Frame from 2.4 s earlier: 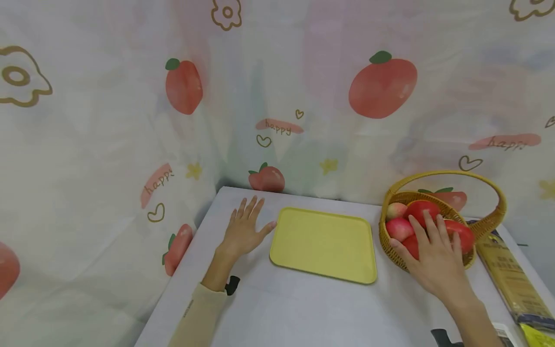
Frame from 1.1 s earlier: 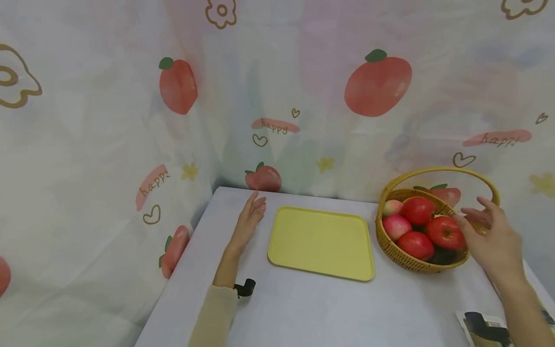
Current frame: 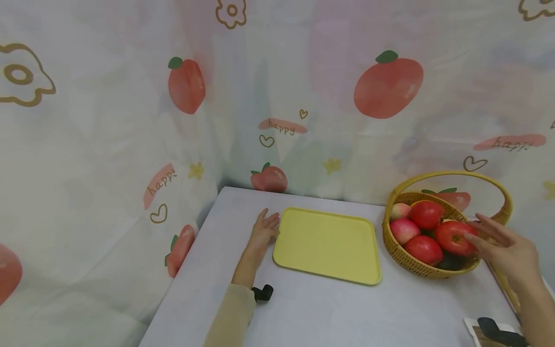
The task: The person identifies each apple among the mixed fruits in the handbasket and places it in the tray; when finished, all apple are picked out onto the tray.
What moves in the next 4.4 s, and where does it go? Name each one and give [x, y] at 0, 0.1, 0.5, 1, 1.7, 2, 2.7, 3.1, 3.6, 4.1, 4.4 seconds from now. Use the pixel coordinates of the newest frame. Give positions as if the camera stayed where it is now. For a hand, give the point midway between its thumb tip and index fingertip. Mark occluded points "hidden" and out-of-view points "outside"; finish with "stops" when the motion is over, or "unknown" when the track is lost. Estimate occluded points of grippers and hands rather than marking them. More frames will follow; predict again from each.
red apple: [455, 237] [455, 237] [456, 238] [461, 235] [439, 220] [425, 212] [391, 205] [374, 203] [352, 201] [336, 203] [329, 204]
right hand: [477, 223] [476, 224] [477, 228] [484, 225] [465, 209] [449, 203] [415, 195] [396, 194] [374, 192] [355, 193] [348, 193]

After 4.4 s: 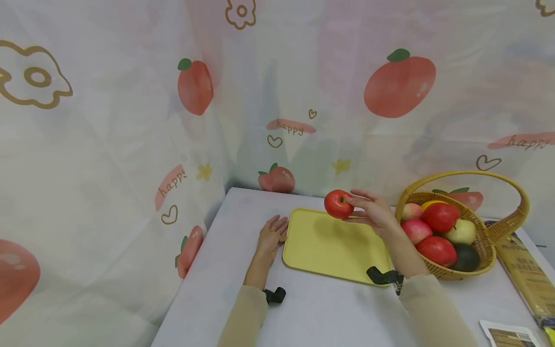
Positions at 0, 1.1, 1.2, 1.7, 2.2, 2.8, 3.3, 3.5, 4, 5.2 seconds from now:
red apple: [339, 204] [310, 215] [310, 216] [306, 219] stops
right hand: [358, 194] [327, 205] [326, 206] [324, 210] [331, 204] [363, 195] [405, 192] [420, 193] [445, 194] [460, 204]

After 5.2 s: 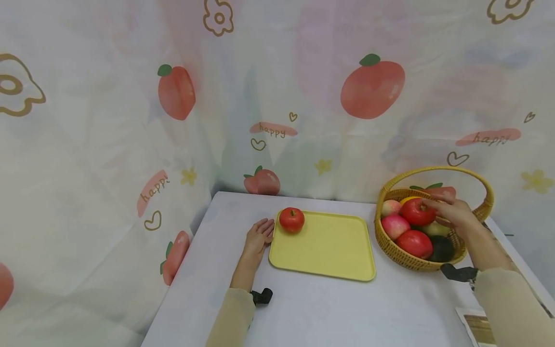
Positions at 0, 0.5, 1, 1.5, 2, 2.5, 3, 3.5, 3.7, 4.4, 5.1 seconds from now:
red apple: [417, 212] [417, 211] [417, 209] [420, 207] [415, 207] [402, 206] [381, 204] [362, 204] [356, 204] [340, 211] [333, 215]
right hand: [434, 199] [434, 198] [431, 195] [439, 192] [434, 195] [420, 194] [398, 191] [379, 192] [372, 192] [356, 200] [350, 205]

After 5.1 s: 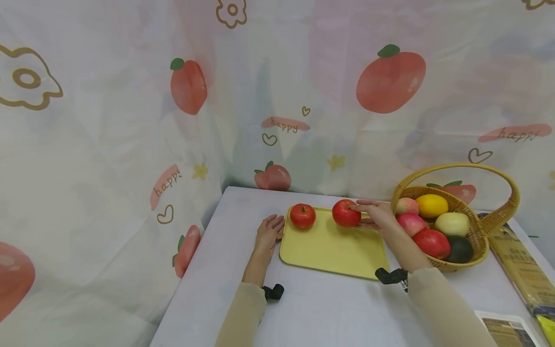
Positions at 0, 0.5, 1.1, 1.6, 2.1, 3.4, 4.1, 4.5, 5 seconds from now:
right hand: [364, 203] [360, 207] [358, 210] [367, 204] [387, 198] [438, 211] [437, 222] [435, 226] [440, 223]

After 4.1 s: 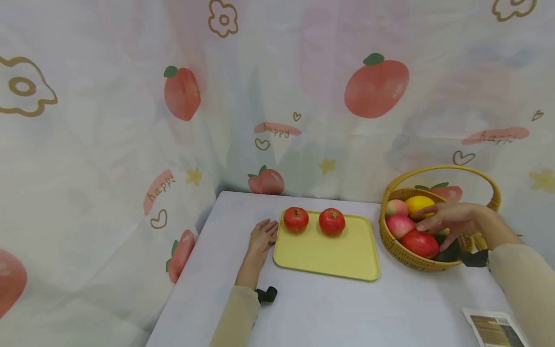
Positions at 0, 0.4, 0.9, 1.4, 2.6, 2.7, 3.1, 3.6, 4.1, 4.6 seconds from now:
red apple: [420, 243] [419, 243] [422, 242] [423, 233] [416, 220] [412, 221] [388, 221] [357, 227] [329, 229] [313, 232]
right hand: [425, 223] [424, 226] [428, 224] [430, 216] [433, 209] [429, 211] [406, 214] [372, 219] [342, 223] [326, 225]

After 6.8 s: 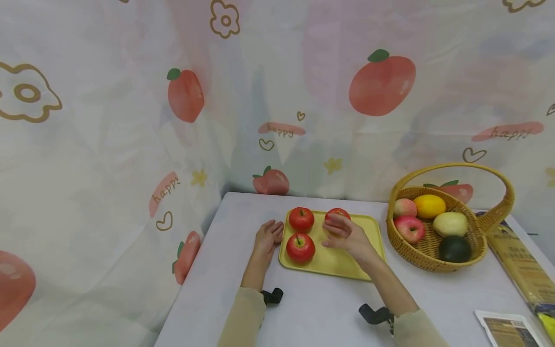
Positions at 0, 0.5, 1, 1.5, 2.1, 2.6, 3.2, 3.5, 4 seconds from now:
right hand: [335, 227] [356, 211] [379, 198] [402, 198] [422, 203] [428, 208] [423, 211] stops

